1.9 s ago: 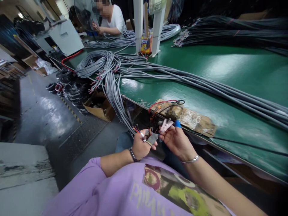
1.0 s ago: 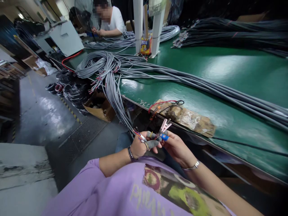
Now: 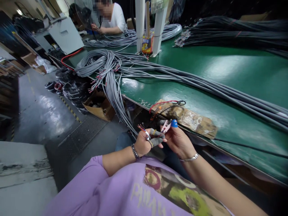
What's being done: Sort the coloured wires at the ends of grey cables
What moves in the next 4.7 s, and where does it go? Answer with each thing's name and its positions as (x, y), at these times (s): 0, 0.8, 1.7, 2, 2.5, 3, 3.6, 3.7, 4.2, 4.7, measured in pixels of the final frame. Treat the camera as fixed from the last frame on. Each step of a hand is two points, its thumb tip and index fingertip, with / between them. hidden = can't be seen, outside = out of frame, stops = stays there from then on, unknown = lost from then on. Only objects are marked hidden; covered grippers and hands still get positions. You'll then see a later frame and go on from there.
bunch of grey cables with coloured wire ends: (146, 133) (143, 132) (152, 137) (152, 136) (147, 136) (149, 138) (146, 134) stops
left hand: (165, 140)/(163, 138) (155, 133)/(158, 134) (161, 147)/(162, 140) (161, 142)/(161, 140) (159, 139)/(157, 136) (163, 143)/(158, 141) (157, 133)/(154, 138) (156, 132)/(153, 136) (161, 139)/(155, 142) (158, 135)/(153, 140)
right hand: (175, 120)/(160, 124) (171, 128)/(165, 131) (155, 140)/(157, 139) (160, 138)/(161, 139) (161, 137)/(161, 141) (160, 138)/(161, 143) (156, 142)/(159, 148) (155, 144)/(159, 149) (158, 136)/(159, 138) (158, 139)/(160, 141)

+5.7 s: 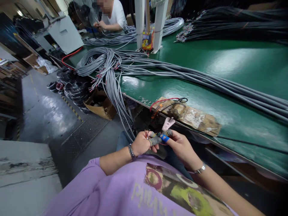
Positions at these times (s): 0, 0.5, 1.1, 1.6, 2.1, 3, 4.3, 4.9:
left hand: (164, 139)/(157, 144) (162, 138)/(158, 144) (160, 135)/(157, 142) (167, 142)/(158, 147) (163, 138)/(157, 144) (162, 137)/(155, 143) (163, 134)/(157, 138) (162, 134)/(155, 139)
right hand: (161, 136)/(163, 138) (163, 134)/(161, 136) (160, 136)/(162, 137) (169, 130)/(173, 136) (161, 135)/(162, 131) (166, 131)/(168, 128) (171, 127)/(164, 131) (161, 135)/(159, 134)

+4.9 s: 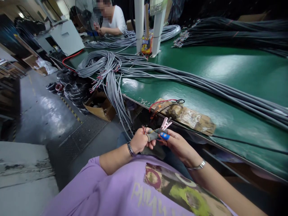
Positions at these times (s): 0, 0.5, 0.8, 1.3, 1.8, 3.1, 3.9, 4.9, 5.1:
right hand: (160, 135)/(158, 134) (160, 133)/(159, 131) (159, 134)/(161, 131) (165, 130)/(169, 129) (173, 120)/(166, 128) (170, 122)/(164, 127) (174, 117)/(165, 123) (170, 129)/(161, 132) (162, 136)/(160, 136)

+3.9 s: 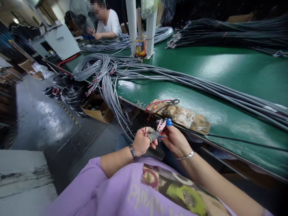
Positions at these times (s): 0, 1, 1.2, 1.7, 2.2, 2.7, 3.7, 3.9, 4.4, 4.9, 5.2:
left hand: (162, 132)/(156, 139) (156, 136)/(152, 141) (159, 138)/(154, 142) (154, 135)/(151, 141) (158, 131)/(153, 138) (160, 132)/(154, 139) (158, 138)/(153, 143) (156, 136)/(152, 142) (160, 133)/(155, 139) (161, 133)/(156, 139) (157, 135)/(153, 141)
right hand: (169, 118)/(160, 124) (165, 130)/(157, 133) (158, 137)/(156, 137) (160, 134)/(161, 137) (167, 118)/(159, 125) (170, 119)/(161, 126) (156, 136)/(157, 138) (159, 134)/(158, 137) (167, 121)/(161, 130) (169, 119)/(158, 123) (172, 118)/(160, 126)

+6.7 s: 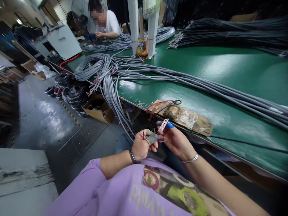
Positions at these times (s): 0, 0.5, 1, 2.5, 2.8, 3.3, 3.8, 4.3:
bunch of grey cables with coloured wire ends: (149, 136) (150, 135) (151, 137) (151, 142) (150, 140) (147, 136) (151, 134) (151, 135)
left hand: (158, 135)/(154, 140) (160, 132)/(157, 139) (160, 134)/(157, 141) (165, 145)/(159, 152) (161, 139)/(159, 146) (156, 134)/(155, 143) (162, 134)/(160, 140) (163, 135)/(159, 142)

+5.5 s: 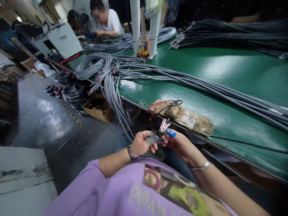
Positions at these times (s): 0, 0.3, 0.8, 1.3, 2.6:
left hand: (160, 136)/(155, 145) (163, 139)/(157, 148) (158, 134)/(155, 142) (161, 131)/(158, 139) (159, 134)/(156, 141)
right hand: (166, 131)/(165, 137) (158, 136)/(158, 136) (170, 126)/(165, 131) (170, 119)/(161, 126) (165, 137)/(162, 137)

